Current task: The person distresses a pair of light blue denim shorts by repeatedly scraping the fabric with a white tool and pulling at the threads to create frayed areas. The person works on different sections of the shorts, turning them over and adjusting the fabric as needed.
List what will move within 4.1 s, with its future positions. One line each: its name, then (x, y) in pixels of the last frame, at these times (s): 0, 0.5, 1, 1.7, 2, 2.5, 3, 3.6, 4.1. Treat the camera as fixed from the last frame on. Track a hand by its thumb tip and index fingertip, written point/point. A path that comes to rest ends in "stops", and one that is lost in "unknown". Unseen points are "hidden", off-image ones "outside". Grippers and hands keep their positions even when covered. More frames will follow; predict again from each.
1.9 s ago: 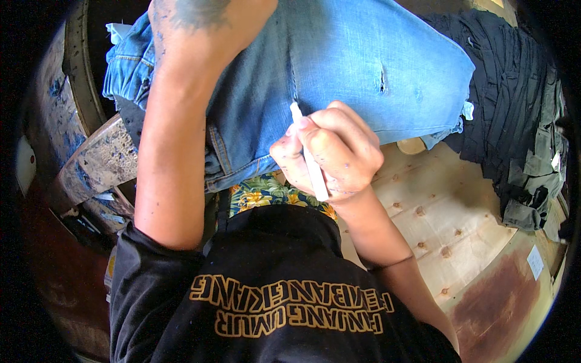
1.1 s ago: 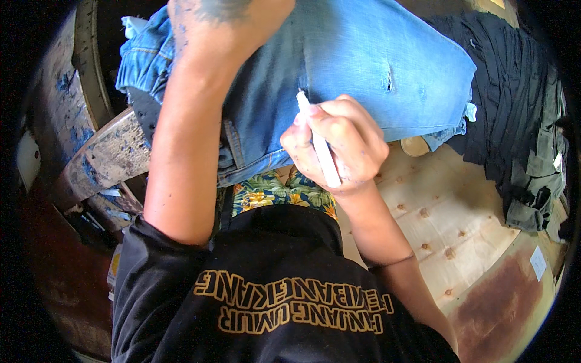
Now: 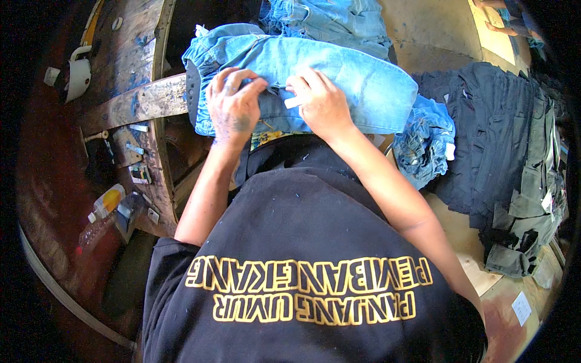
light blue denim shorts: (292, 77) (280, 85) (294, 71) (286, 78) (289, 79) (285, 75) (282, 76) (288, 75) (294, 79)
white scraping tool: (293, 103) (294, 112) (297, 106) (311, 108) (314, 103) (310, 95) (311, 100) (314, 107) (348, 108)
left hand: (253, 90)/(257, 86) (229, 102)/(196, 85) (242, 83)/(251, 84) (259, 102)/(259, 84) (263, 100)/(260, 79) (260, 97)/(259, 77) (256, 97)/(256, 73) (269, 102)/(270, 97) (221, 77)/(199, 67)
right hand: (299, 95)/(294, 84) (295, 102)/(293, 91) (302, 103)/(298, 88) (280, 107)/(283, 117) (283, 107)/(286, 117) (281, 104)/(282, 111) (276, 104)/(278, 112) (282, 111)/(285, 117) (328, 94)/(320, 101)

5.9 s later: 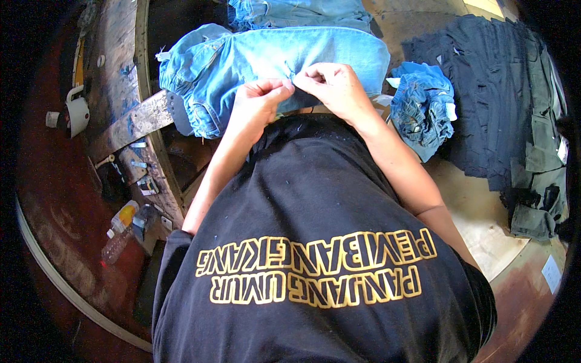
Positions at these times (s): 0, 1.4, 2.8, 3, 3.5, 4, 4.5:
light blue denim shorts: (268, 69) (262, 70) (267, 65) (266, 65) (262, 65) (266, 66) (246, 70)
white scraping tool: hidden (305, 63) (333, 57) (337, 59) (335, 57) (341, 60) hidden
left hand: (289, 85)/(289, 90) (263, 83)/(259, 83) (290, 64)/(293, 62) (286, 63)/(289, 62) (285, 63)/(285, 61) (289, 63)/(289, 62) (184, 92)/(191, 95)
right hand: (300, 80)/(303, 83) (284, 72)/(286, 78) (307, 66)/(305, 70) (311, 66)/(310, 69) (307, 64)/(308, 68) (318, 64)/(318, 69) (241, 85)/(252, 91)

